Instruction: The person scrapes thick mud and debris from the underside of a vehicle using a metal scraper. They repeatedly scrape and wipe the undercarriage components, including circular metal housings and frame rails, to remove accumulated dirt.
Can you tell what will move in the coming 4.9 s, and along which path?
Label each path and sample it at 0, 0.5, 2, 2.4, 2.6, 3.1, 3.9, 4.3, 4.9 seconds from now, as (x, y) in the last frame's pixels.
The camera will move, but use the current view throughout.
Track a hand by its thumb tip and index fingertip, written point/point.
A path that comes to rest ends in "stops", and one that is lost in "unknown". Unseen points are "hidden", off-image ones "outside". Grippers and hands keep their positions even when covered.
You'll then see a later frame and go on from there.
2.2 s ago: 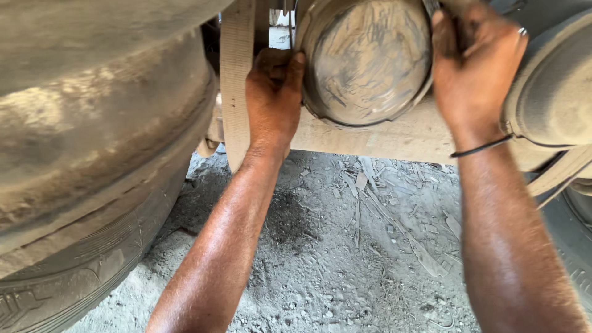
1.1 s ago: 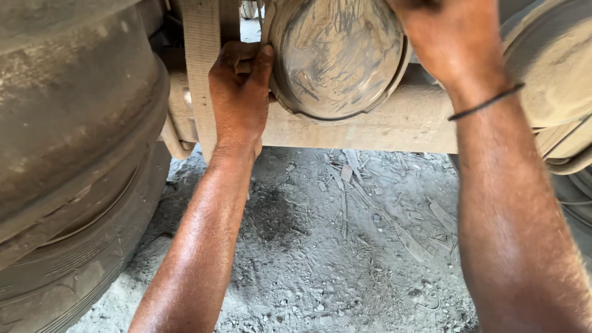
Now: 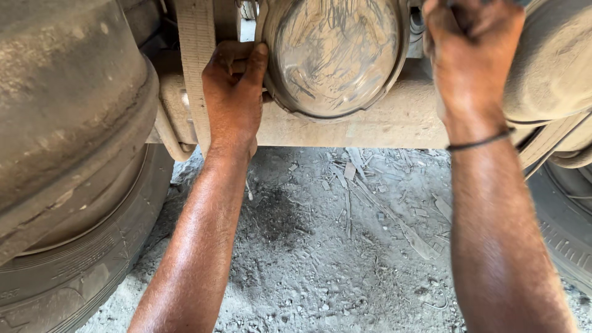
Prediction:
flat metal scraper blade: hidden (431, 38) (415, 71) (410, 65) (414, 78) (412, 49) (404, 61) (400, 97) (404, 83)
left hand: (262, 49)/(262, 54) (270, 43)/(265, 47) (275, 45)/(266, 52) (274, 46)/(267, 51) (271, 47)/(265, 53) (271, 50)/(266, 53) (273, 47)/(265, 52) stops
right hand: (425, 8)/(425, 13) (436, 52)/(443, 49) (402, 95)/(411, 68) (405, 82)/(409, 60) (407, 88)/(412, 59) (407, 66)/(408, 43) (407, 84)/(421, 53) (392, 110)/(402, 89) (391, 104)/(398, 85)

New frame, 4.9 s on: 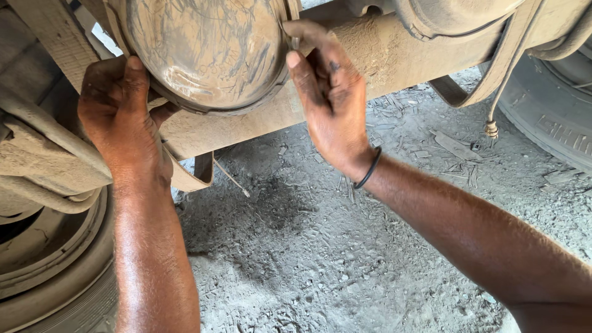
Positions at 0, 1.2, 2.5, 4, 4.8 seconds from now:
flat metal scraper blade: (295, 44) (293, 29) (293, 40) (294, 86) (255, 89)
left hand: (136, 63)/(136, 70) (137, 64)/(136, 73) (138, 69)/(137, 75) (137, 62)/(141, 66) (115, 69)/(132, 72)
right hand: (291, 74)/(291, 49) (295, 58)/(293, 41) (292, 57)/(293, 31) (292, 104)/(296, 91) (264, 99)/(260, 88)

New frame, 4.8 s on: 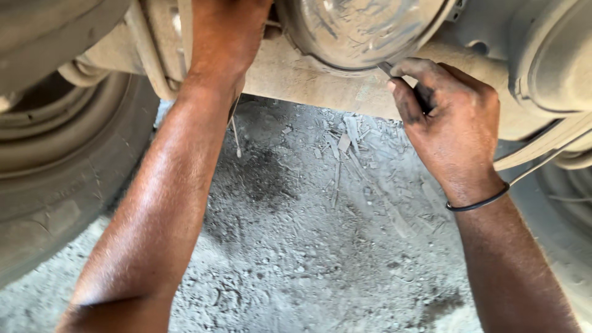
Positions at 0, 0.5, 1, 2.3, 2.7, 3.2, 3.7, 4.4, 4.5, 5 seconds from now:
flat metal scraper blade: (394, 74) (351, 91) (381, 103) (388, 94) (400, 92) (418, 87) (422, 53) outside (423, 15) hidden
left hand: outside outside/(269, 0) unknown
right hand: (394, 86)/(401, 76) (351, 92)/(348, 83) (364, 80)/(348, 62) (368, 70)/(365, 49) (376, 78)/(379, 58) (409, 61)/(415, 42) (425, 36)/(434, 17) (428, 29)/(435, 7) (428, 22)/outside outside

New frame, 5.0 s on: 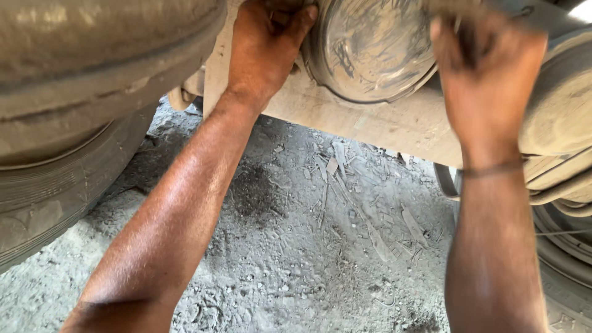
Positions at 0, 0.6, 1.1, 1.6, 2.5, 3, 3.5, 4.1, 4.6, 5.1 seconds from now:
flat metal scraper blade: hidden hidden hidden hidden (407, 6) (391, 12) (388, 96) (378, 107) (386, 122) (386, 113)
left hand: (312, 9)/(308, 18) (319, 11)/(309, 9) (315, 3)/(305, 6) outside/(305, 7) outside/(301, 8) outside/(303, 11) outside/(305, 18) (310, 3)/(309, 15) (303, 5)/(299, 9) (303, 4)/(300, 26)
right hand: (445, 28)/(448, 21) (403, 14)/(399, 2) (380, 8)/outside (374, 35)/(369, 18) (422, 23)/(427, 14) (407, 26)/(405, 10) (380, 97)/(385, 71) (362, 96)/(357, 77) (359, 95)/(356, 83) (366, 98)/(363, 83)

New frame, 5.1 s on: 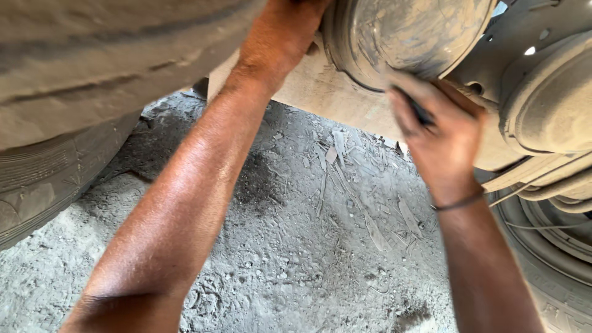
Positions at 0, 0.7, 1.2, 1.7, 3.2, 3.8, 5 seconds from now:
flat metal scraper blade: (413, 105) hidden hidden (432, 94) (367, 114) (319, 85) (337, 0)
left hand: outside/(322, 9) outside outside outside outside (320, 25)/(319, 55) (324, 11)/(329, 3)
right hand: (393, 88)/(393, 73) (450, 76)/(465, 57) (457, 71)/(470, 56) (437, 106)/(447, 91) (368, 109)/(368, 101) (330, 84)/(323, 81) (456, 10)/outside

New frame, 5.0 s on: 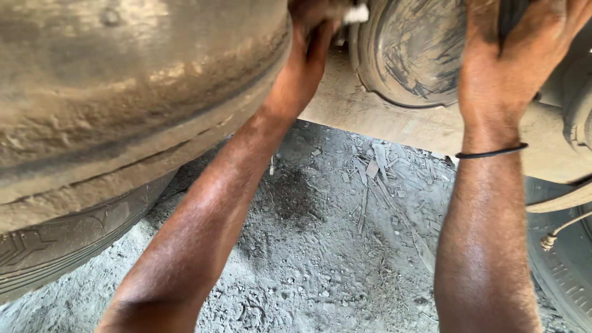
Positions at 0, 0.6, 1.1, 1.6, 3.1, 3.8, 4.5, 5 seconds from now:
flat metal scraper blade: (350, 15) (346, 23) (344, 29) (346, 55) (334, 8) outside hidden hidden
left hand: (337, 26)/(341, 18) (333, 21)/(326, 8) (326, 43)/(340, 25) (326, 65)/(330, 57) (329, 38)/(320, 14) (398, 12)/(393, 7) (352, 25)/outside (354, 25)/outside
right hand: (481, 12)/outside (479, 15)/outside (482, 10)/outside (485, 10)/outside (466, 9)/outside (405, 65)/(402, 50) outside outside

